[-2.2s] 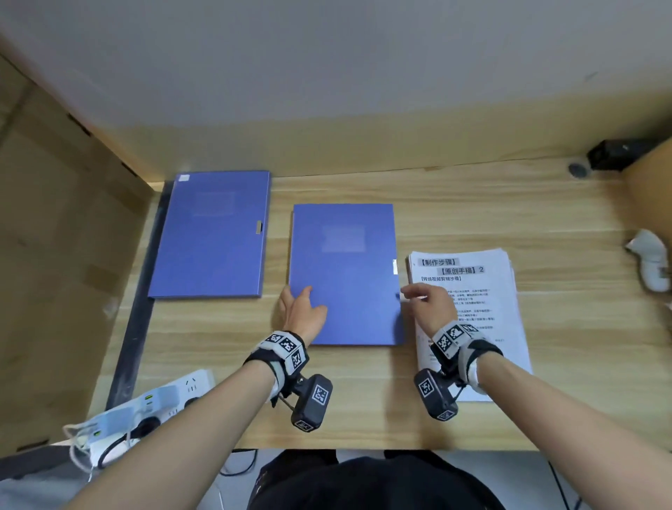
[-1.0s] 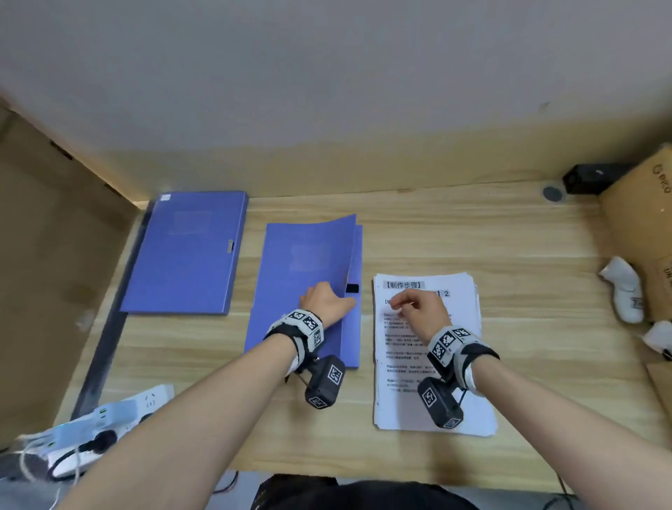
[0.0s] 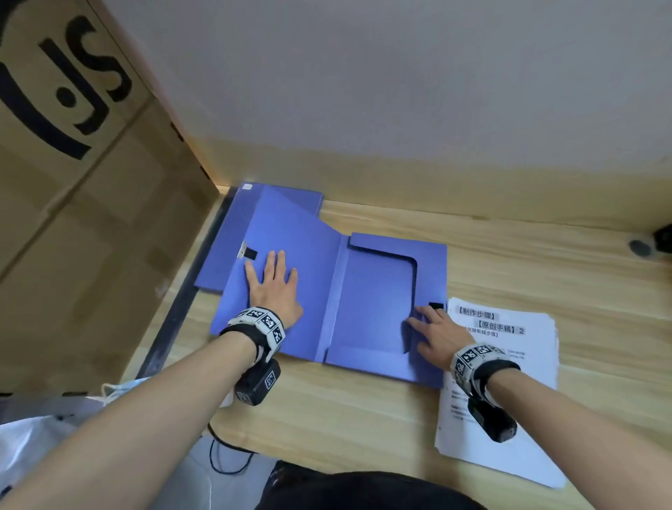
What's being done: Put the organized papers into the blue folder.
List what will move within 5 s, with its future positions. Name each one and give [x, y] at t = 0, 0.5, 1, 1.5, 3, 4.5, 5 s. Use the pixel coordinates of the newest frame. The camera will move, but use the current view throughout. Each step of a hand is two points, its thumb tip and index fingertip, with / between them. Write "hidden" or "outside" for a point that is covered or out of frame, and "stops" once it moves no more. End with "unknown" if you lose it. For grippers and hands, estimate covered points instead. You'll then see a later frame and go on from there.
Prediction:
stack of printed white papers: [501, 387] [501, 387] [504, 385] [504, 383] [304, 285] [386, 302] [387, 302]
left hand: [292, 299]/[291, 267] [320, 306]/[315, 285] [455, 363]/[467, 348] [484, 393]/[476, 389] [274, 292]/[278, 287] [372, 302]/[365, 300] [383, 318]/[366, 296]
right hand: [422, 341]/[408, 317] [415, 343]/[414, 320] [532, 375]/[564, 361] [532, 390]/[541, 391] [409, 309]/[421, 282] [415, 315]/[418, 285] [414, 314]/[417, 287]

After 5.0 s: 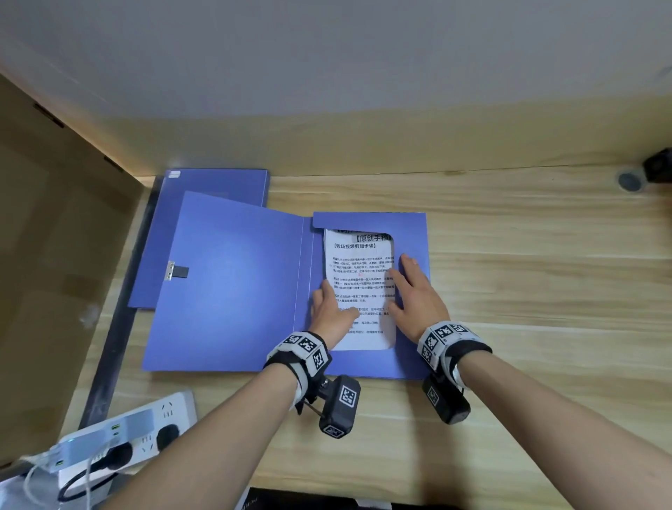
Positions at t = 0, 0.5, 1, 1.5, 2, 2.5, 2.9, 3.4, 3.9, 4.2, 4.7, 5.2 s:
blue box folder: [341, 291] [345, 294] [340, 300] [330, 305] [326, 321] [365, 298] [380, 297] [380, 298] [378, 300] [335, 282] [195, 233] [199, 238]
left hand: [357, 311]/[335, 285] [351, 331]/[336, 298] [307, 348]/[290, 322] [200, 330]/[157, 307] [215, 324]/[235, 305] [408, 334]/[388, 295] [342, 301]/[328, 277] [337, 306]/[328, 299] [342, 303]/[316, 295] [290, 287]/[277, 276] [147, 224]/[151, 214] [154, 230]/[157, 218]
right hand: [392, 299]/[392, 266] [407, 323]/[412, 285] [404, 341]/[405, 301] [391, 367]/[397, 322] [385, 362]/[392, 333] [422, 260]/[413, 276] [422, 283]/[442, 289] [433, 292]/[442, 300] [428, 291]/[441, 279] [389, 272]/[387, 268] [243, 245]/[240, 226] [237, 247]/[247, 219]

